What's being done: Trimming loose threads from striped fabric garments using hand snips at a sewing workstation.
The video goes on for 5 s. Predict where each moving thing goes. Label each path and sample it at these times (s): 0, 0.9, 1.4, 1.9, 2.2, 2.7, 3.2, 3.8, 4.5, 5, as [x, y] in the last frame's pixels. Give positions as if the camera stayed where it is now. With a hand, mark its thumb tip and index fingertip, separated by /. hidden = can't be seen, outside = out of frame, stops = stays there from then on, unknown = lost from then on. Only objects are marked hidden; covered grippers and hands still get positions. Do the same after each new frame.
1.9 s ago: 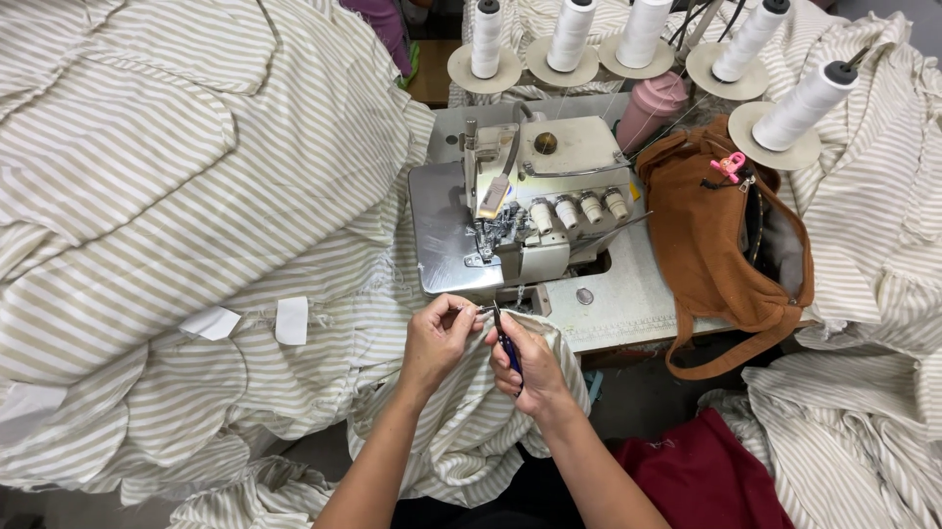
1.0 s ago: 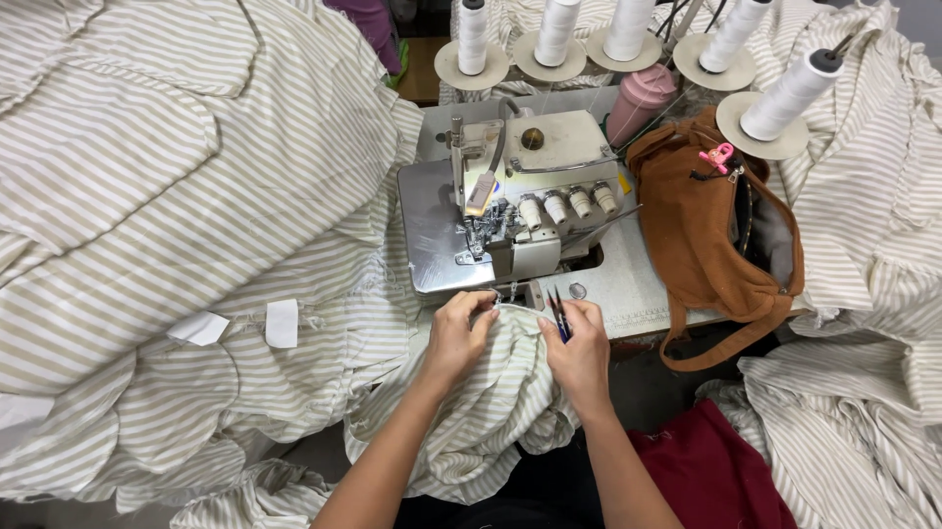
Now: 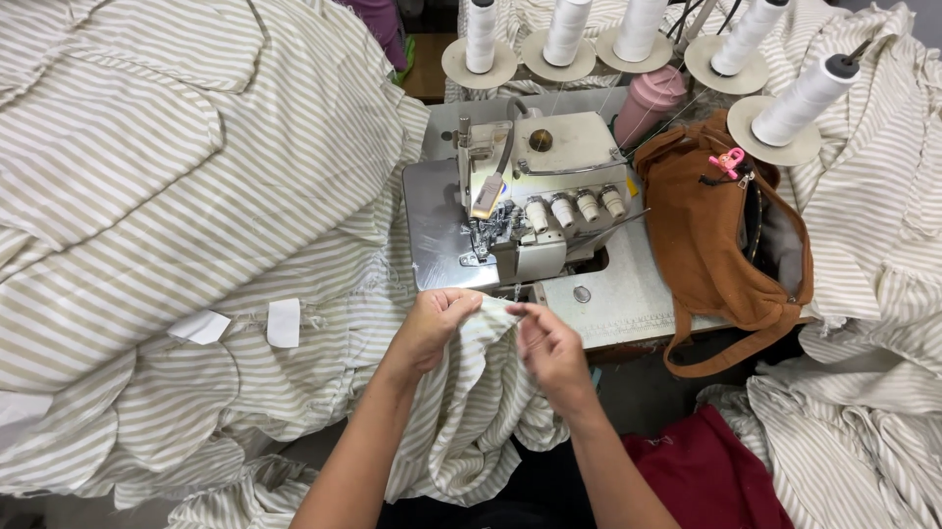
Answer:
dark blue thread snips: [550, 318] [516, 330] [514, 328] [508, 335] [512, 345] [514, 341] [518, 343] [539, 323] [541, 335] [548, 344]
beige and white striped garment: [478, 397] [469, 403] [469, 401] [469, 404] [468, 405] [468, 406] [468, 408] [470, 404] [467, 407] [464, 416]
left hand: [479, 295]/[485, 297] [476, 297]/[483, 302] [482, 301]/[485, 302] [483, 303]/[486, 306] [488, 305]/[491, 309] [497, 313]/[493, 298] [493, 316]/[497, 316] [477, 310]/[479, 309] [483, 318]/[482, 313] [500, 332]/[502, 323]
right hand: [530, 316]/[510, 309] [501, 329]/[494, 310] [500, 328]/[495, 309] [500, 324]/[495, 310] [505, 320]/[496, 311] [508, 314]/[500, 320] [511, 314]/[505, 324] [505, 323]/[511, 316] [509, 321]/[508, 326] [521, 326]/[517, 328]

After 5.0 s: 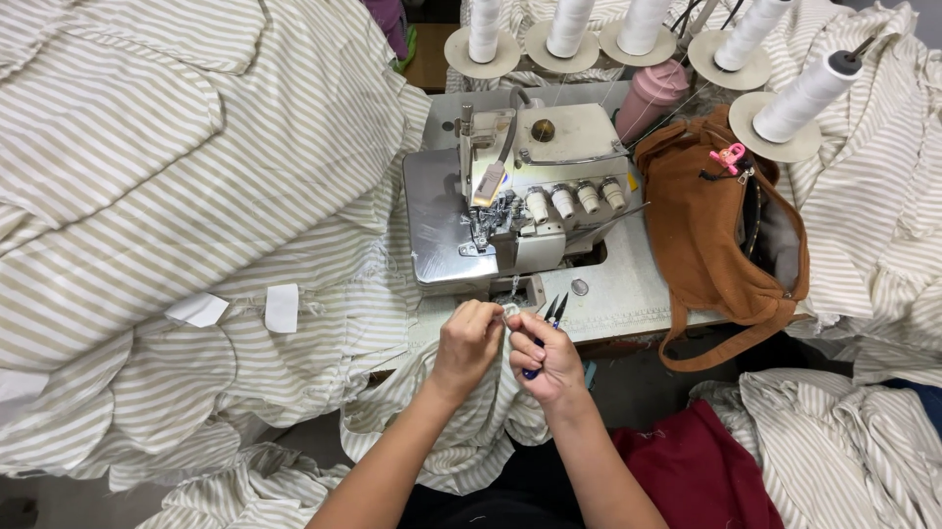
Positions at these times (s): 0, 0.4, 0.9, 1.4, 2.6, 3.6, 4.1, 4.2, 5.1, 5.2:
dark blue thread snips: [546, 335] [546, 345] [563, 336] [535, 348] [604, 295] [505, 336] stops
left hand: [499, 322]/[502, 313] [500, 323]/[500, 319] [498, 321]/[494, 321] [499, 325]/[501, 321] [475, 311]/[468, 283] [466, 306]/[468, 282] [462, 306]/[464, 281] [463, 307]/[466, 283] [460, 318]/[465, 291] [460, 318]/[464, 291]
right hand: [520, 316]/[516, 318] [524, 326]/[525, 325] [542, 315]/[555, 318] [516, 329]/[528, 334] [577, 273]/[570, 279] [486, 333]/[485, 320] stops

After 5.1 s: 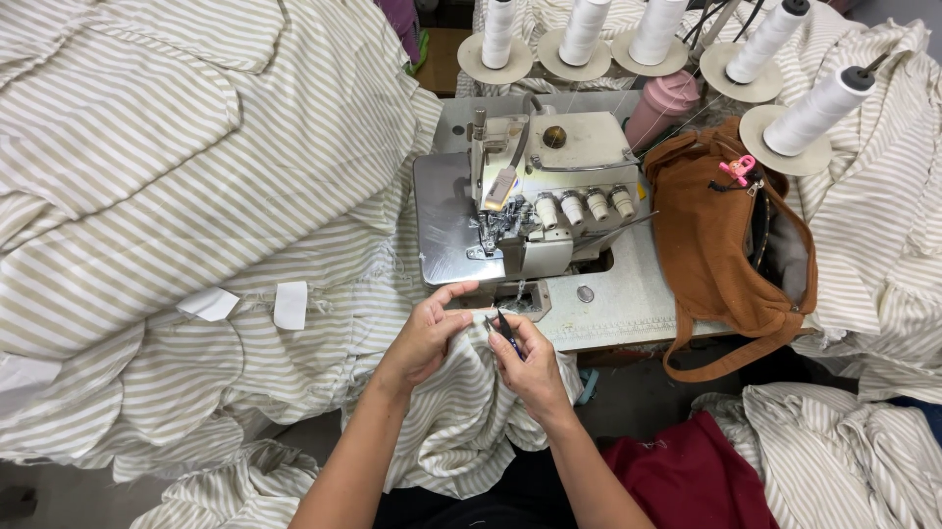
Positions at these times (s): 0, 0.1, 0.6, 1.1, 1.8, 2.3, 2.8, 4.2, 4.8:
left hand: [464, 321]/[469, 294] [464, 320]/[468, 294] [476, 311]/[474, 292] [476, 311]/[473, 292] [466, 307]/[463, 290] [471, 307]/[467, 288] [471, 307]/[467, 291] [490, 319]/[485, 303] [491, 324]/[485, 304]

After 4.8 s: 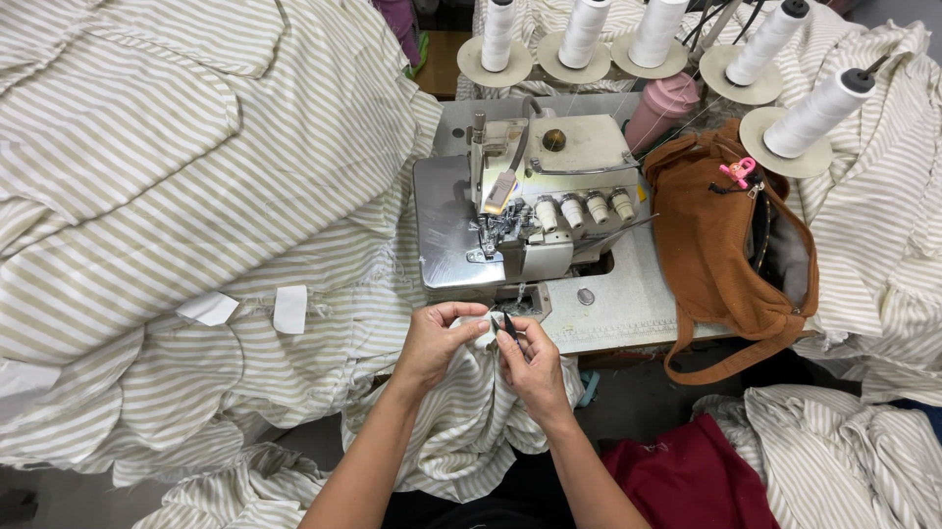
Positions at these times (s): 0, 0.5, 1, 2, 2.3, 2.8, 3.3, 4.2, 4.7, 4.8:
dark blue thread snips: [512, 334] [512, 339] [512, 349] [515, 339] [514, 340] [530, 339] [540, 334] [532, 324] [552, 322] [548, 327]
right hand: [500, 332]/[498, 327] [505, 328]/[501, 326] [506, 326]/[501, 328] [501, 335]/[499, 324] [499, 338]/[498, 326] [503, 331]/[507, 323] [508, 321]/[504, 320] [507, 317]/[504, 316] [521, 302]/[517, 312] [512, 306]/[511, 308]

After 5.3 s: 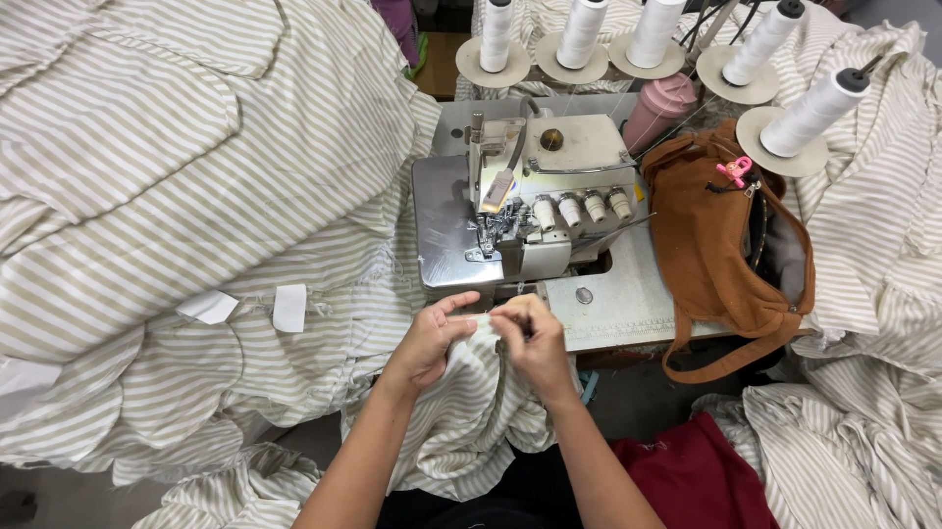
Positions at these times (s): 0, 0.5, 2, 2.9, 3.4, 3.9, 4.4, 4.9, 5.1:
dark blue thread snips: [527, 326] [509, 327] [532, 331] [530, 331] [541, 334] [519, 342] [538, 359] [546, 342] [541, 349]
left hand: [476, 327]/[477, 301] [469, 326]/[474, 299] [495, 329]/[488, 304] [489, 326]/[491, 308] [479, 321]/[478, 306] [482, 322]/[491, 319] [476, 322]/[483, 329] [482, 307]/[487, 314] [483, 309]/[476, 303]
right hand: [496, 312]/[496, 315] [483, 313]/[485, 316] [506, 314]/[505, 322] [503, 324]/[502, 330] [512, 325]/[508, 326] [506, 326]/[507, 327] [532, 319]/[526, 332] [533, 314]/[531, 321] [512, 323]/[512, 322]

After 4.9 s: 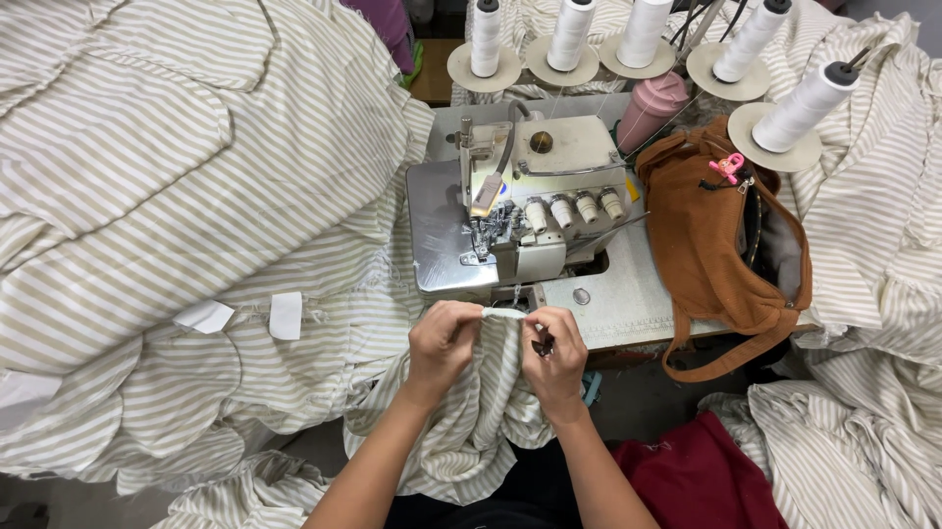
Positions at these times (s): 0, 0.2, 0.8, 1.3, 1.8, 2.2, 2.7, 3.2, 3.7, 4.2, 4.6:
dark blue thread snips: [542, 342] [537, 350] [532, 332] [532, 338] [531, 342] [531, 347] [516, 348] [528, 344] stops
left hand: [478, 309]/[482, 316] [479, 311]/[472, 305] [481, 317]/[487, 305] [477, 315]/[485, 306] [483, 321]/[488, 309] [486, 328]/[490, 316] [485, 332]/[485, 310] [481, 330]/[465, 306] [479, 323]/[468, 305] [484, 329]/[478, 317] [484, 323]/[481, 317]
right hand: [529, 315]/[527, 322] [508, 324]/[508, 323] [497, 321]/[499, 322] [500, 325]/[500, 329] [500, 325]/[495, 328] [499, 330]/[499, 331] [493, 336]/[489, 339] [499, 339]/[496, 338] stops

